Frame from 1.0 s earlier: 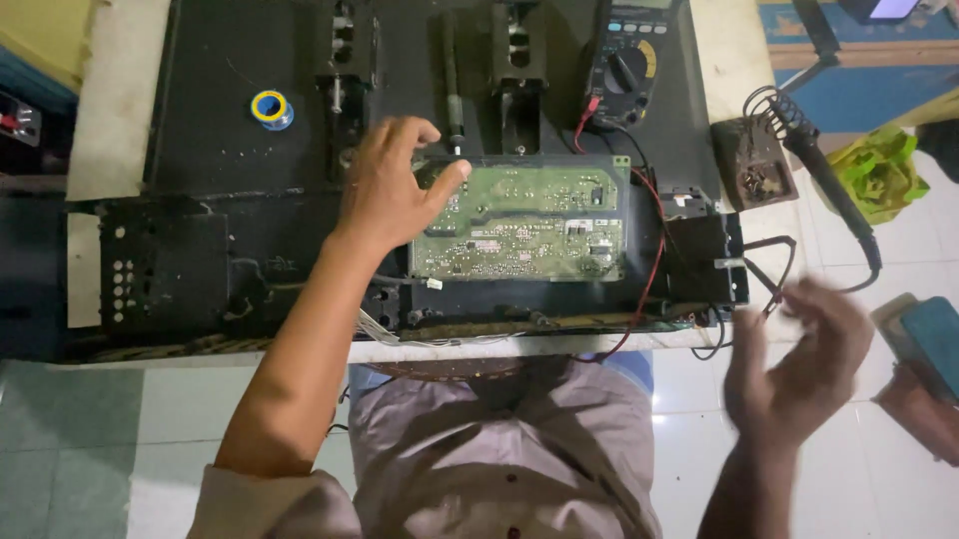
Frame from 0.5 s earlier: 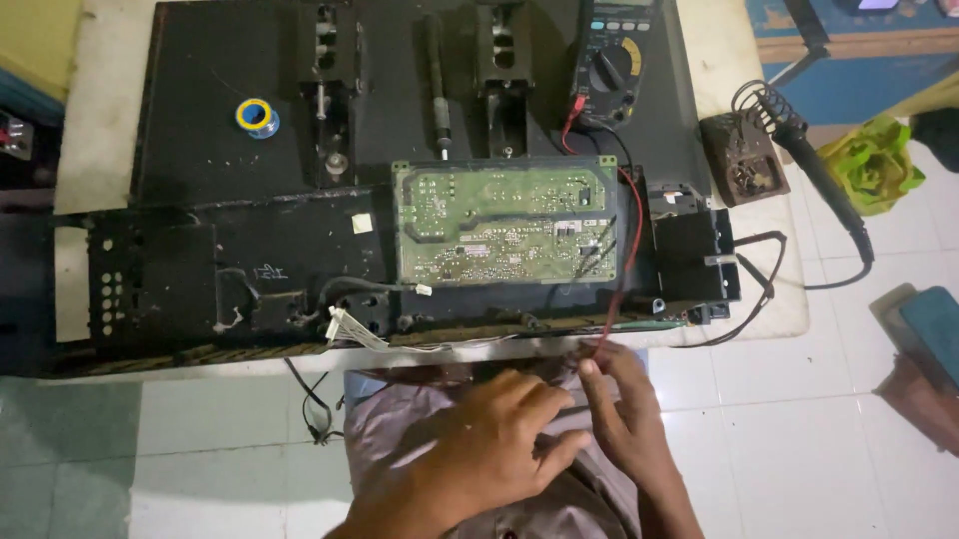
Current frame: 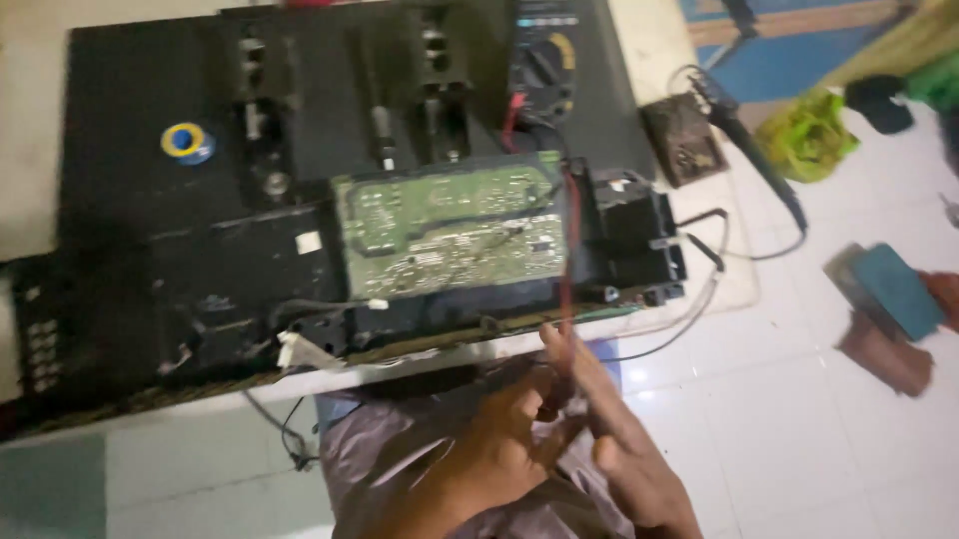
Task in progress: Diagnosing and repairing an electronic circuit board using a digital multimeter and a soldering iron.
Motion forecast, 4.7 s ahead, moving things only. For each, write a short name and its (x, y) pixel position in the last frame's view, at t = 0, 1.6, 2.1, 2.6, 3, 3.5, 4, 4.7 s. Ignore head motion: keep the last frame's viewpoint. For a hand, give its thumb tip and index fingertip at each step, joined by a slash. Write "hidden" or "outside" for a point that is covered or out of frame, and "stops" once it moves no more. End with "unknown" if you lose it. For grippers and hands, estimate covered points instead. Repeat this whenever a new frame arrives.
red multimeter probe with lead: (560, 392) (520, 444) (95, 509) (280, 319) (332, 275) (321, 273) (327, 268) (333, 268)
black multimeter probe with lead: hidden (569, 389) (557, 362) (543, 330) (529, 299) (512, 302) (508, 305) (499, 316)
left hand: (577, 418)/(580, 388) (544, 446)/(534, 392) (164, 449)/(118, 452) (314, 297)/(306, 275) (362, 262)/(349, 247) (345, 255)/(343, 245) (354, 250)/(346, 240) (351, 256)/(351, 246)
right hand: (602, 440)/(554, 346) (440, 437)/(429, 400) unknown

